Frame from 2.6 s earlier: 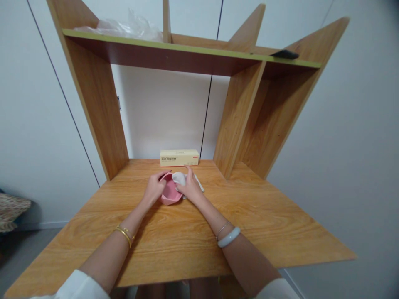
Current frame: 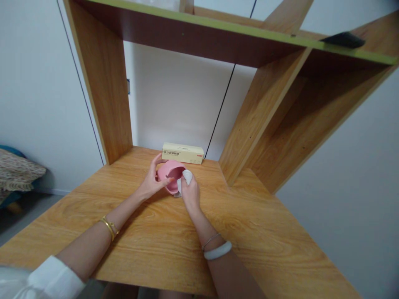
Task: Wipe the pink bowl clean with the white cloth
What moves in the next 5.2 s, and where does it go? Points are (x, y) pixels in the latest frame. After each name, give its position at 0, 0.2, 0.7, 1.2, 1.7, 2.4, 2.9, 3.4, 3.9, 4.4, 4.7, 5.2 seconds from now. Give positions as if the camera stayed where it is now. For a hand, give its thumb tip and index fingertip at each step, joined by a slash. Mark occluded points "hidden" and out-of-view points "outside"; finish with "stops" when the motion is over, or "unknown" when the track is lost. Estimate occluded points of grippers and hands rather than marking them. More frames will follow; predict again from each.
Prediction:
left hand: (174, 180)/(161, 154) (173, 180)/(168, 162) (170, 179)/(171, 165) (169, 177)/(169, 165) (174, 182)/(169, 161) (175, 183)/(169, 161) (170, 185)/(172, 164) (176, 186)/(171, 162) (170, 182)/(171, 164) (171, 183)/(166, 161) (166, 185)/(170, 164) (178, 185)/(168, 161)
right hand: (183, 178)/(183, 173) (184, 177)/(186, 172) (182, 180)/(189, 169) (183, 178)/(192, 166) (187, 178)/(188, 173) (188, 178)/(190, 172) (184, 177)/(193, 166) (186, 177)/(185, 175) (182, 180)/(188, 171) (184, 178)/(189, 172) (182, 180)/(191, 168) (186, 177)/(185, 176)

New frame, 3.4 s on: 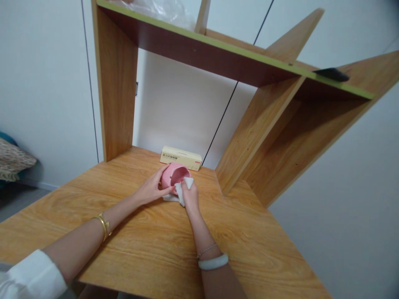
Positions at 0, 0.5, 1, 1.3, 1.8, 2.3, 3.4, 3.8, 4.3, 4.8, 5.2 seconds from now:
pink bowl: (175, 177) (169, 185) (172, 178) (169, 184) (175, 176) (169, 183) (170, 185) (176, 178) (170, 179) (177, 176) (176, 176)
left hand: (173, 188)/(169, 164) (167, 184)/(169, 166) (167, 186)/(165, 163) (163, 187)/(169, 166) (174, 188)/(166, 163) (167, 189)/(170, 167) (169, 188)/(171, 168) (173, 187)/(168, 162) (166, 181)/(169, 164) (177, 188)/(170, 164) (173, 181)/(167, 166)
right hand: (183, 181)/(181, 180) (178, 183)/(185, 175) (180, 182)/(185, 177) (179, 184)/(188, 173) (183, 181)/(181, 180) (179, 183)/(188, 174) (179, 184)/(189, 173) (184, 182)/(185, 177) (179, 180)/(189, 169) (187, 183)/(188, 175) (186, 180)/(190, 172)

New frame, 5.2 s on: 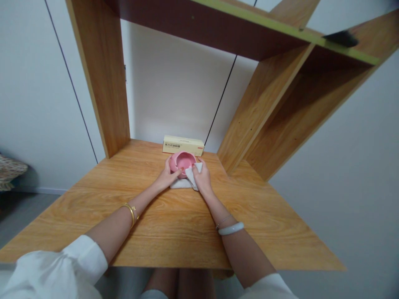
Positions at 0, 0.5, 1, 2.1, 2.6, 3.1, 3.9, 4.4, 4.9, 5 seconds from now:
pink bowl: (183, 164) (183, 165) (183, 165) (186, 168) (178, 165) (178, 159) (212, 175) stops
white cloth: (190, 178) (190, 176) (191, 176) (191, 183) (187, 184) (190, 200) (190, 200) (188, 198) (210, 202) (209, 199)
left hand: (182, 170)/(173, 156) (181, 168)/(172, 156) (180, 168)/(173, 156) (184, 174)/(174, 154) (174, 164)/(171, 165) (172, 159)/(169, 161) (182, 185)/(182, 187) (179, 185)/(181, 189) (185, 191)/(192, 195) (184, 192)/(193, 196)
right hand: (194, 166)/(197, 159) (195, 164)/(201, 155) (196, 163)/(203, 154) (196, 168)/(200, 160) (194, 171)/(193, 167) (183, 168)/(190, 166) (219, 173)/(217, 180) (199, 208)/(201, 194) unknown

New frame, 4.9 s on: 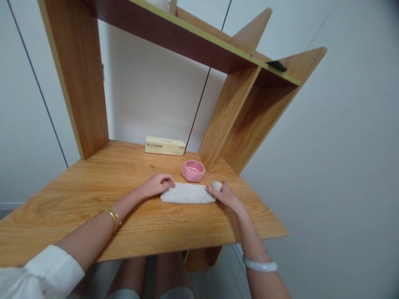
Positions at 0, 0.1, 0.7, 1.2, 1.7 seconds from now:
white cloth: (190, 194) (190, 192) (198, 192) (175, 191) (194, 191)
left hand: (167, 185)/(174, 189) (166, 187)/(175, 190) (193, 208)/(199, 202) (156, 175)/(163, 176) (159, 177)/(166, 178)

